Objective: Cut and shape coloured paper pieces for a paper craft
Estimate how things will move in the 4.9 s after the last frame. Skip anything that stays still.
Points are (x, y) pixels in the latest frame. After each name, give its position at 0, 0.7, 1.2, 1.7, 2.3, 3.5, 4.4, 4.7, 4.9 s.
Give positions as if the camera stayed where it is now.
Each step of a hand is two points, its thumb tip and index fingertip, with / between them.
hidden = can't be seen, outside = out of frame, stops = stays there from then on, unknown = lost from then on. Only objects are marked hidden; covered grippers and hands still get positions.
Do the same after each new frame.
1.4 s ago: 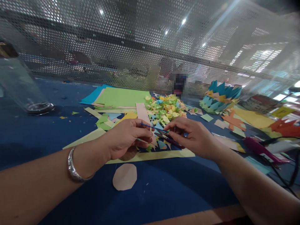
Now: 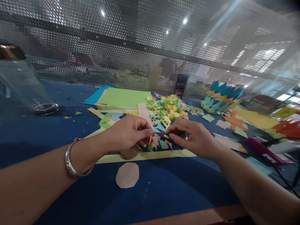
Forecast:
thin blue paintbrush: (166, 134) (177, 122) (176, 124) (175, 125) (178, 123) (178, 125) stops
narrow peach paper strip: (150, 139) (153, 131) (155, 134) (154, 133) (155, 129) (156, 133) (156, 130) (156, 131) (157, 133)
left hand: (160, 132)/(155, 142) (160, 122)/(156, 133) (161, 126)/(160, 134) (161, 129)/(159, 132) (158, 119)/(159, 127) (161, 128)/(160, 133) (158, 124)/(160, 127) (160, 128)/(160, 128) (161, 131)/(161, 130)
right hand: (171, 136)/(168, 135) (180, 113)/(179, 122) (176, 118)/(178, 128) (175, 122)/(180, 130) (176, 120)/(179, 128) (176, 119)/(177, 130) (175, 123)/(181, 132) stops

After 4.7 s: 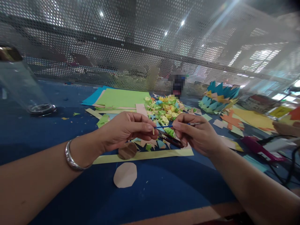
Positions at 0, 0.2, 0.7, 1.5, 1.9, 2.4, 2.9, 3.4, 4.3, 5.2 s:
narrow peach paper strip: (153, 131) (154, 133) (154, 135) (153, 132) (151, 131) (152, 134) (153, 136) (153, 139) stops
left hand: (157, 128)/(156, 128) (158, 131)/(157, 130) (158, 128)/(157, 134) (155, 127)/(155, 131) (153, 125)/(152, 132) (154, 129)/(153, 135) (156, 130)/(154, 137) (157, 135)/(156, 138) (157, 137)/(156, 140) (156, 136)/(158, 142)
right hand: (173, 123)/(178, 131) (173, 123)/(178, 131) (173, 124)/(178, 133) (173, 121)/(174, 131) (172, 121)/(171, 132) (169, 124)/(171, 134) (169, 125)/(173, 134) (169, 126)/(173, 134) stops

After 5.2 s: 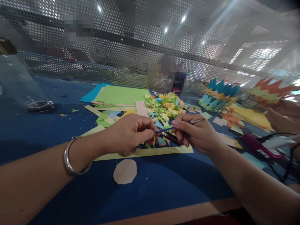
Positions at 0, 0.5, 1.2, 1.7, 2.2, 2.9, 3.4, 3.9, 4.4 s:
left hand: (156, 133)/(158, 139) (158, 136)/(159, 141) (158, 129)/(157, 136) (159, 135)/(157, 139) (158, 136)/(156, 136) (159, 131)/(156, 135) stops
right hand: (171, 122)/(176, 133) (171, 122)/(177, 135) (172, 122)/(174, 132) (170, 125)/(177, 134) (168, 127)/(173, 135) stops

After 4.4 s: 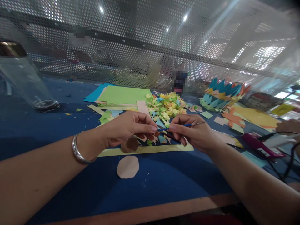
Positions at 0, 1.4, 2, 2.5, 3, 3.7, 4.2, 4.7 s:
thin blue paintbrush: (177, 127) (176, 124) (175, 124) (175, 124) (176, 119) (153, 148) stops
left hand: (159, 129)/(157, 131) (159, 124)/(155, 126) (157, 127)/(154, 126) (158, 124)/(155, 125) (148, 114)/(146, 115) (151, 101)/(156, 108) (158, 104)/(163, 108) (149, 106)/(153, 110)
right hand: (169, 126)/(173, 133) (171, 121)/(172, 130) (171, 120)/(172, 129) (172, 119)/(172, 129) (174, 117)/(176, 125) (156, 132)/(155, 132) (154, 133)/(150, 130) (157, 132)/(155, 132)

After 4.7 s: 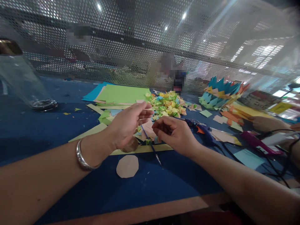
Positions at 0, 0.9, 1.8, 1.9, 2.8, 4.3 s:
thin blue paintbrush: (152, 147) (152, 147) (152, 147) (152, 147) (151, 145) (186, 107)
narrow peach paper strip: hidden hidden (154, 122) (155, 122) (146, 111) (146, 118)
left hand: (148, 105)/(153, 110) (153, 134)/(150, 137) (155, 124)/(153, 126) (158, 123)/(155, 123) (148, 111)/(145, 112) (150, 119)/(149, 118)
right hand: (156, 132)/(154, 131) (163, 127)/(160, 127) (157, 126)/(157, 129) (158, 126)/(157, 128) (154, 146)/(150, 149) (182, 111)/(187, 107)

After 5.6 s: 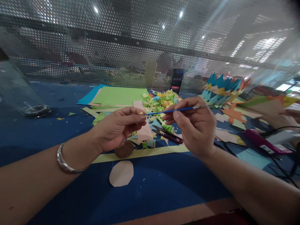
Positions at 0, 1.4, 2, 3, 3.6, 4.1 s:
thin blue paintbrush: (179, 110) (173, 117) (176, 148) (176, 148) hidden hidden
narrow peach paper strip: (142, 114) (145, 119) hidden hidden hidden hidden
pale pink paper circle: (121, 174) (121, 174) (121, 174) hidden (138, 121) (136, 153)
left hand: (147, 116)/(142, 115) (149, 119)/(145, 119) (147, 132)/(142, 130) unknown
right hand: (175, 112)/(178, 110) (172, 116)/(172, 115) (159, 131)/(158, 131) (160, 132)/(161, 132) (156, 130)/(150, 124) (154, 143)/(151, 144)

